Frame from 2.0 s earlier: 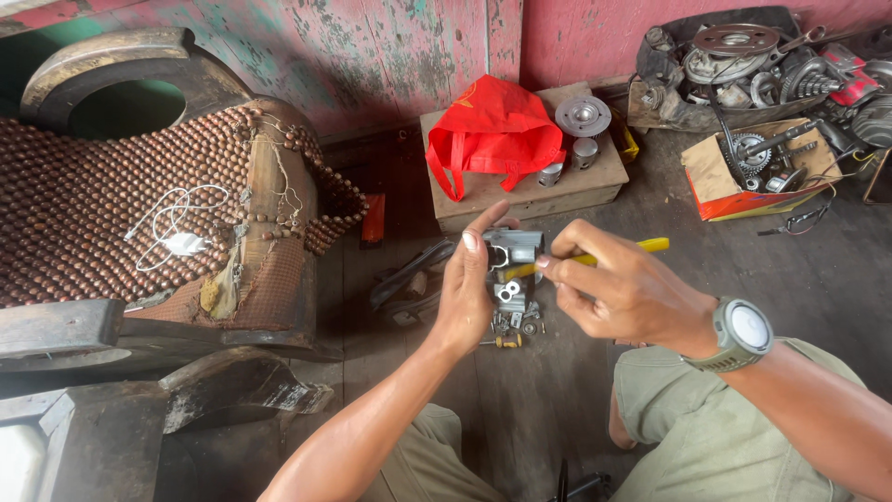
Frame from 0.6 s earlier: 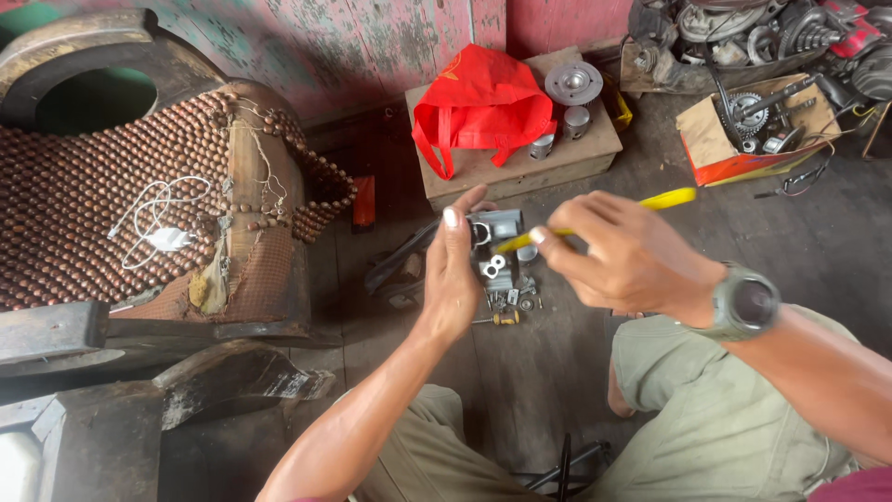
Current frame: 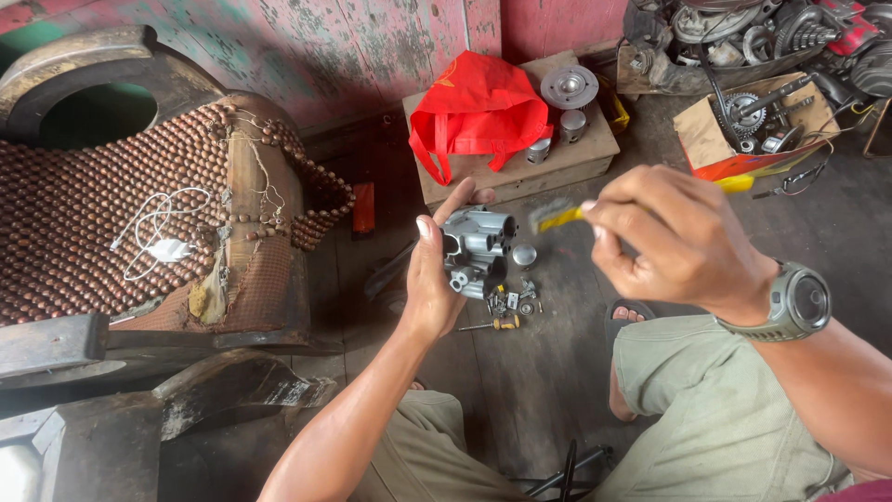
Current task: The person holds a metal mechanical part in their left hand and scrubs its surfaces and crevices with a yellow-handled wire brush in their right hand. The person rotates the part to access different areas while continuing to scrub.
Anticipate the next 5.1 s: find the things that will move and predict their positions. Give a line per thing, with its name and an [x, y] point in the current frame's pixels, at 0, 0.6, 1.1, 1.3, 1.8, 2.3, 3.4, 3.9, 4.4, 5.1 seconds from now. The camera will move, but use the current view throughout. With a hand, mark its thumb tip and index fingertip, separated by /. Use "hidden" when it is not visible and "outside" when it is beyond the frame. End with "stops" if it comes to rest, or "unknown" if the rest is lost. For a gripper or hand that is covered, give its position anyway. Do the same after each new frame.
gray metal carburetor body: [475, 252] [477, 251] [478, 247] [477, 244] [476, 249] [483, 253] [494, 257] stops
yellow-handled brush: [644, 201] [609, 254] [628, 223] [641, 206] [632, 199] [635, 186] [634, 186] [635, 199] [630, 221] [613, 236]
left hand: [421, 222]/[472, 186] [420, 228]/[480, 183] [422, 243]/[476, 184] [425, 240]/[485, 187] [422, 229]/[495, 198] [481, 289]/[501, 204] [500, 281]/[512, 228] [513, 294]/[497, 223] [522, 284]/[505, 221] [513, 285]/[499, 223]
right hand: [602, 215]/[598, 216] [574, 280]/[552, 266] [591, 259]/[593, 243] [603, 224]/[607, 220] [590, 212]/[594, 213] [592, 199]/[592, 199] [589, 203]/[587, 203] [583, 215]/[591, 220] [574, 226]/[573, 229] [588, 227]/[600, 229]

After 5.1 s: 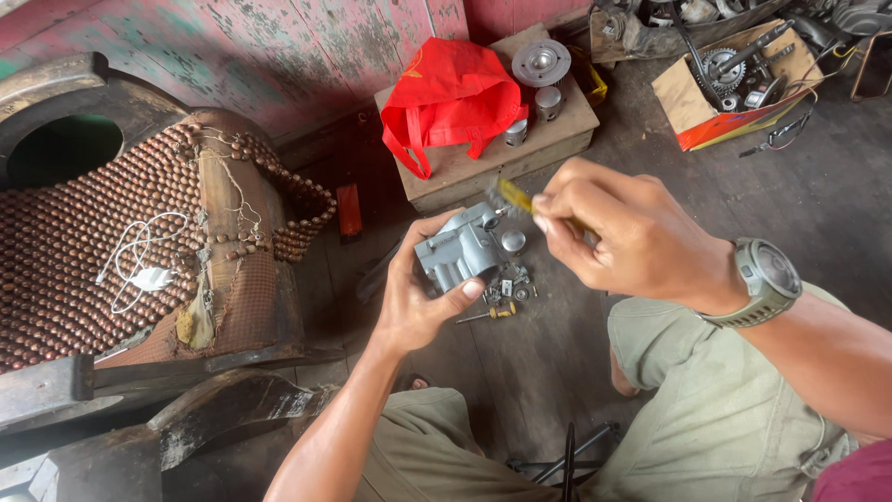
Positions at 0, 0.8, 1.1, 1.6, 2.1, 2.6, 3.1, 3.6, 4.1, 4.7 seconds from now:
gray metal carburetor body: [459, 251] [454, 250] [450, 251] [458, 254] [451, 259] [456, 260] [460, 268] [462, 269] [450, 265] [452, 267]
yellow-handled brush: [574, 224] [549, 244] [545, 245] [559, 224] [550, 238] [547, 247] [543, 253] [541, 251] [543, 239] [550, 234]
left hand: [480, 285]/[463, 221] [476, 283]/[458, 215] [475, 287]/[456, 217] [481, 293]/[465, 220] [466, 295]/[462, 228] [472, 291]/[464, 222] [476, 295]/[468, 228] [474, 295]/[460, 235] [446, 277]/[457, 220] [441, 275]/[466, 227]
right hand: [548, 218]/[560, 219] [529, 233]/[551, 262] [517, 234]/[531, 257] [534, 213]/[546, 240] [524, 224]/[542, 248] [511, 236]/[534, 258] [508, 245]/[524, 260] [509, 242]/[526, 260] [510, 237]/[510, 243] [518, 239]/[513, 251]

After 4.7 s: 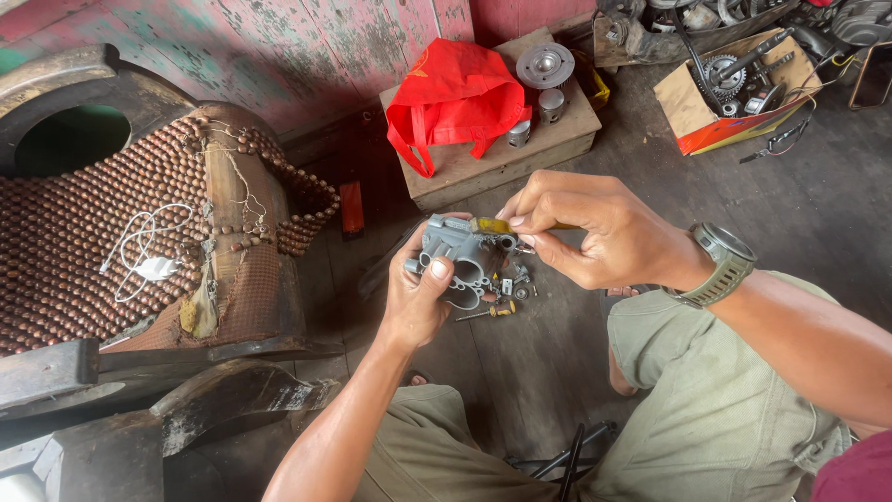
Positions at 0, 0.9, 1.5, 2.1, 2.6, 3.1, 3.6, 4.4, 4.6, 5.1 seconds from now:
gray metal carburetor body: [457, 257] [457, 254] [469, 260] [469, 255] [471, 258] stops
yellow-handled brush: [555, 224] [558, 194] [590, 176] [575, 188] [555, 209] [555, 207] [563, 198] stops
left hand: [447, 263]/[472, 219] [449, 263]/[475, 219] [488, 298]/[468, 219] [500, 293]/[463, 225] [504, 293]/[465, 235] stops
right hand: [523, 230]/[518, 241] [530, 210]/[542, 227] [553, 205]/[559, 213] [548, 217]/[556, 227] [533, 234]/[550, 242] [537, 229]/[550, 239] [542, 223]/[552, 231] [538, 223]/[550, 236] [542, 222]/[551, 232] [538, 215]/[553, 224]

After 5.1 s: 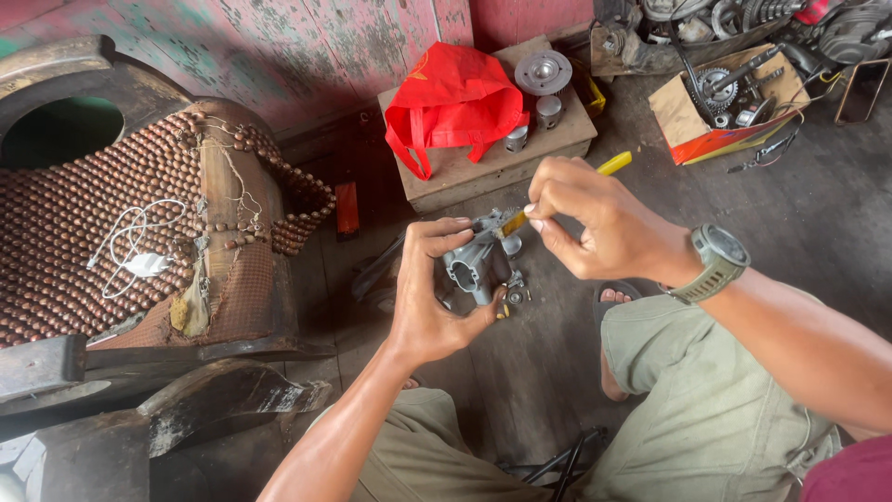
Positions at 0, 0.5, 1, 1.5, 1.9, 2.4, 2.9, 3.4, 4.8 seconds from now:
gray metal carburetor body: [475, 259] [477, 256] [473, 259] [475, 263] [478, 266] [487, 266] [490, 272] [489, 265] [468, 264]
yellow-handled brush: [560, 195] [569, 188] [555, 205] [555, 207] [560, 202] [557, 209] [559, 206] [569, 193] [555, 220]
left hand: [506, 290]/[468, 232] [506, 284]/[463, 232] [506, 282]/[458, 236] [505, 283]/[463, 238] [501, 284]/[465, 239] [497, 288]/[476, 239] [488, 295]/[486, 233] [485, 290]/[479, 224] [472, 287]/[465, 222]
right hand: [539, 217]/[554, 225] [544, 200]/[544, 189] [535, 220]/[534, 216] [537, 226]/[539, 230] [538, 223]/[548, 226] [535, 235]/[545, 238] [539, 238]/[552, 244] [542, 216]/[550, 221] [530, 241]/[541, 248]

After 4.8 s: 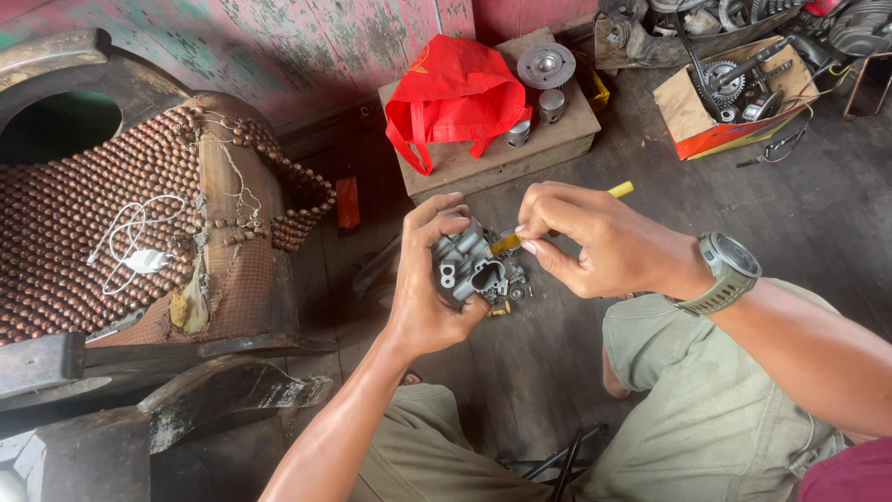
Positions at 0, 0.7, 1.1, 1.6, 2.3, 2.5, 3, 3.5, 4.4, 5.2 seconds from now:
gray metal carburetor body: [468, 264] [447, 243] [444, 242] [448, 243] [446, 239] [446, 241] [453, 242] stops
yellow-handled brush: [557, 219] [569, 192] [558, 205] [555, 214] [554, 220] [553, 221] [555, 228] [550, 251] stops
left hand: [472, 286]/[466, 221] [466, 272]/[438, 207] [485, 266]/[429, 210] [490, 263]/[432, 196] [491, 265]/[424, 194] [488, 265]/[427, 194] [494, 274]/[440, 197] [492, 271]/[435, 203] [494, 275]/[437, 206] [495, 277]/[447, 210]
right hand: [532, 240]/[543, 247] [540, 199]/[546, 198] [531, 212]/[528, 207] [527, 212]/[530, 212] [530, 213]/[533, 210] [527, 214]/[530, 211] [525, 225]/[523, 219] [516, 242]/[522, 251] [520, 245]/[533, 258] [521, 251]/[534, 264]

